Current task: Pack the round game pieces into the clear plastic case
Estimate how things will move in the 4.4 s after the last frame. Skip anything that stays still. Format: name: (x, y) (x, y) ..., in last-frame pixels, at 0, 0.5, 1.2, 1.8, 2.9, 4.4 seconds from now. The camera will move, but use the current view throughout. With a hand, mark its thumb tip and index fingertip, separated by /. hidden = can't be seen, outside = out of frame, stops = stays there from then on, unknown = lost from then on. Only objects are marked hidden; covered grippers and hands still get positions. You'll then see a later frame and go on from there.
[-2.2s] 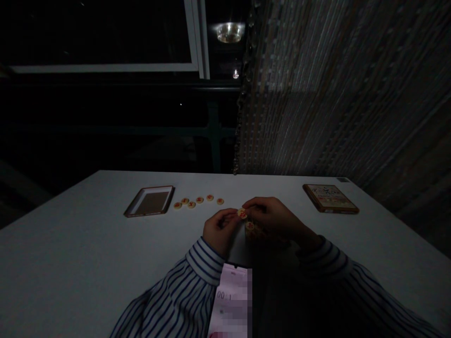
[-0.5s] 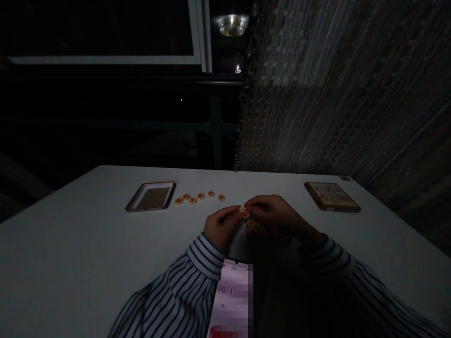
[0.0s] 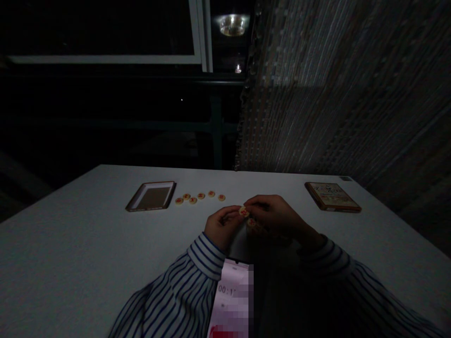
right hand: (249, 208)/(243, 209) (249, 209)/(244, 209) (247, 210)/(244, 209) (249, 207)/(245, 208) (249, 210)/(244, 209) (244, 217)/(240, 209)

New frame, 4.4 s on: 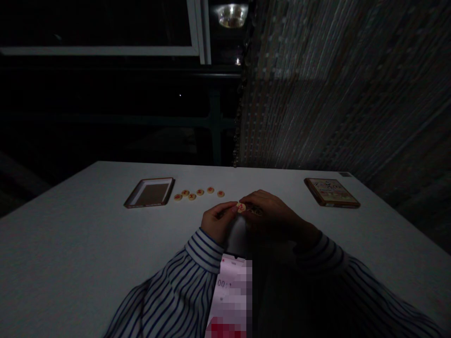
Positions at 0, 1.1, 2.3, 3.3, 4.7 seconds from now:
round wooden game piece: (241, 207) (259, 197) (268, 208) stops
right hand: (243, 212)/(239, 205) (263, 201)/(257, 193) (271, 210)/(266, 206) (271, 211)/(266, 209) (275, 212)/(267, 208)

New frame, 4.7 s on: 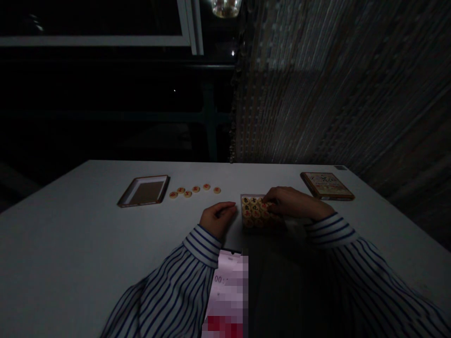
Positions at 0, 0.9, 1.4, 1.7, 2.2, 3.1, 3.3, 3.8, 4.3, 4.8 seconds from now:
left hand: (237, 209)/(236, 205) (237, 209)/(235, 206) (236, 209)/(236, 207) (235, 209)/(235, 210) (204, 193)/(204, 194) (171, 197)/(172, 191) (173, 197)/(173, 192) (176, 196)/(173, 192) (176, 195)/(174, 194) (175, 193)/(172, 187)
right hand: (271, 207)/(263, 203) (273, 199)/(267, 196) (272, 192)/(265, 190) (272, 189)/(264, 188) (267, 186)/(258, 183) (204, 183)/(201, 181) (190, 187)/(188, 187) (186, 195)/(182, 193) stops

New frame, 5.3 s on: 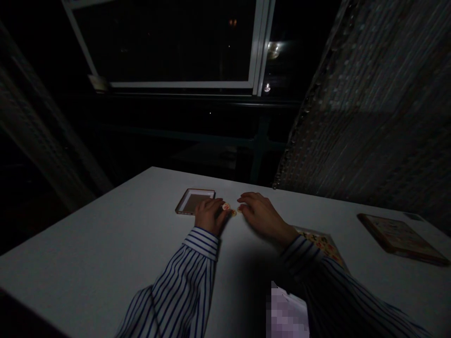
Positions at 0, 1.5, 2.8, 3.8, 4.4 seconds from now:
round wooden game piece: (226, 207) (275, 219) (279, 229) (284, 230) (283, 229)
left hand: (228, 210)/(225, 202) (285, 224)/(274, 215) (282, 227)/(275, 225) (285, 233)/(283, 229) (284, 230)/(278, 226)
right hand: (243, 206)/(237, 202) (304, 212)/(293, 204) (286, 231)/(278, 227) (293, 233)/(284, 231) (296, 229)/(285, 227)

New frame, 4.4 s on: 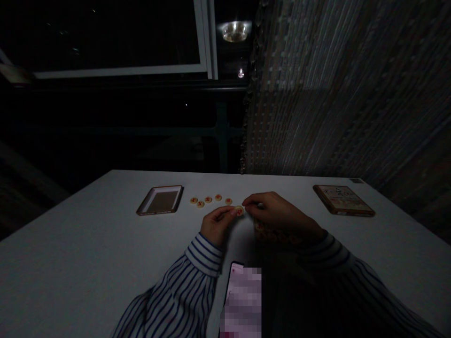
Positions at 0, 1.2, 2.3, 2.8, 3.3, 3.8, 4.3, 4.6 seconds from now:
right hand: (249, 208)/(241, 208) (244, 211)/(240, 211) (247, 209)/(239, 209) (247, 211)/(239, 212) (247, 210)/(240, 212) (243, 216)/(236, 206) (242, 214)/(235, 203) (248, 209)/(242, 199)

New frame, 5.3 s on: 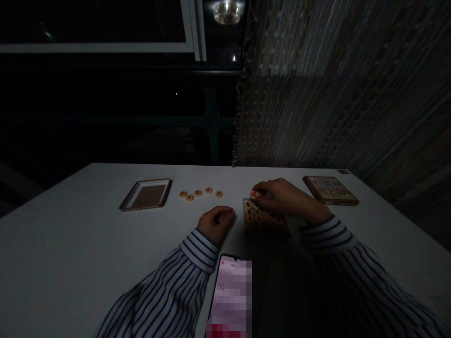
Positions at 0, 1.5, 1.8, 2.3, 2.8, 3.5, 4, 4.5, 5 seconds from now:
round wooden game piece: (255, 195) (258, 206) stops
right hand: (257, 199)/(253, 192) (263, 209)/(255, 207) (264, 209)/(257, 209) (265, 211)/(260, 212) (264, 210)/(257, 209) (264, 211)/(258, 210) (264, 211)/(256, 209) (265, 210)/(256, 209) (264, 204)/(257, 202)

